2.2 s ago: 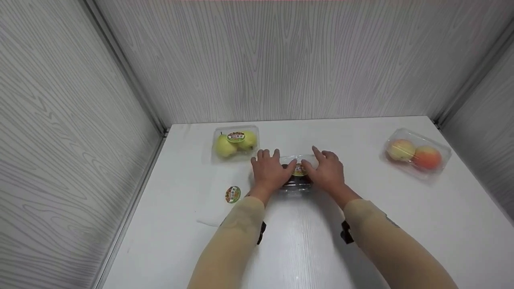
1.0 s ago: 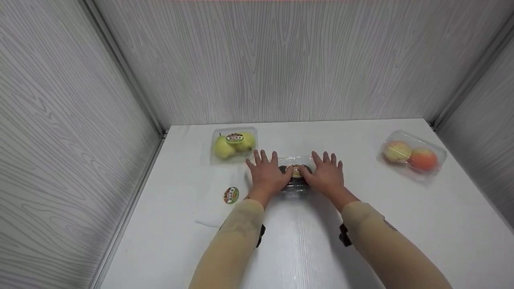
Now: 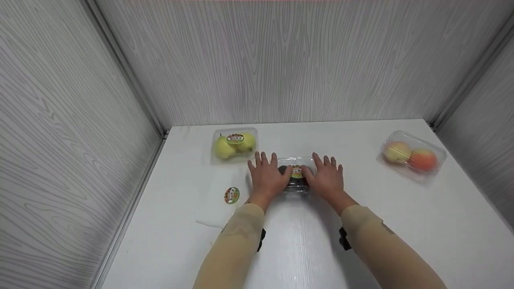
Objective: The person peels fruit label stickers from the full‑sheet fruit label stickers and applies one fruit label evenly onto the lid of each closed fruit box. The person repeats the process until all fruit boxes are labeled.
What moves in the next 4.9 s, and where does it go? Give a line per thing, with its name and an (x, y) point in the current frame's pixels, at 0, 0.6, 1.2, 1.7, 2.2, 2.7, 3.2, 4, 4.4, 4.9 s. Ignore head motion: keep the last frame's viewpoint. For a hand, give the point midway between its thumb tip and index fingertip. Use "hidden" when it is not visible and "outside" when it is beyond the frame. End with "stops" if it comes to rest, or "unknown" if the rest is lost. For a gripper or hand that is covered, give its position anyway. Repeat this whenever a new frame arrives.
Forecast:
clear box of dark avocados: (295, 176) (296, 178) (296, 177) (296, 177) (296, 177) (296, 177) (296, 179) (295, 174) (294, 170) (294, 165)
left hand: (279, 156) (281, 160) (282, 161) (282, 162) (280, 162) (279, 158) (280, 177) (280, 175) (279, 171) (278, 166)
right hand: (306, 157) (305, 160) (305, 162) (307, 162) (309, 161) (312, 159) (311, 176) (311, 175) (310, 171) (309, 166)

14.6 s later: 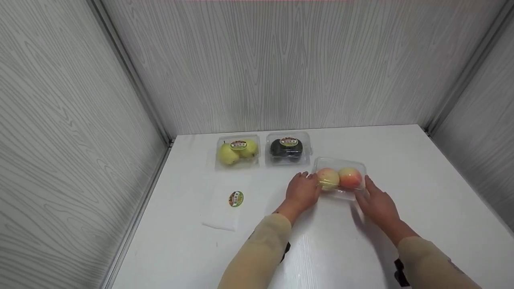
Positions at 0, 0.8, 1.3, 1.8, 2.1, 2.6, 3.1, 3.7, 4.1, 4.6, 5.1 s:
clear box of peaches: (339, 177) (325, 181) (316, 182) (307, 181) (305, 181) stops
left hand: (314, 177) (301, 183) (293, 184) (285, 184) (282, 184) (280, 184) stops
right hand: (358, 180) (344, 181) (335, 181) (327, 179) (324, 179) (322, 178) stops

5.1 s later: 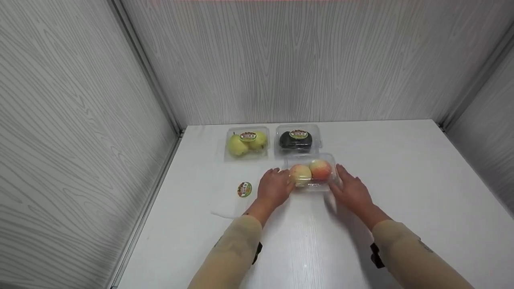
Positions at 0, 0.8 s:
left hand: (287, 174) (249, 163)
right hand: (330, 169) (314, 168)

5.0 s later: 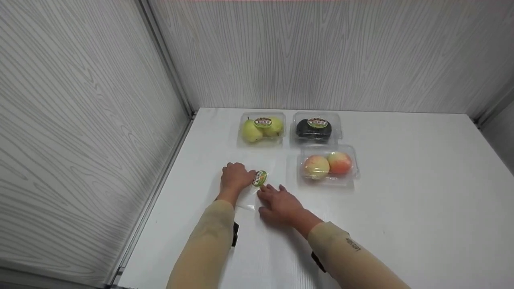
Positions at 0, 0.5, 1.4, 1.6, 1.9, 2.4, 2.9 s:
white sticker sheet with fruit label: (253, 183) (253, 181) (251, 179) (251, 180) (253, 177) (249, 174) (254, 165)
left hand: (245, 168) (245, 158) (246, 159) (245, 161) (245, 162) (239, 160) (247, 153)
right hand: (255, 196) (256, 196) (255, 196) (255, 196) (255, 196) (258, 183) (260, 159)

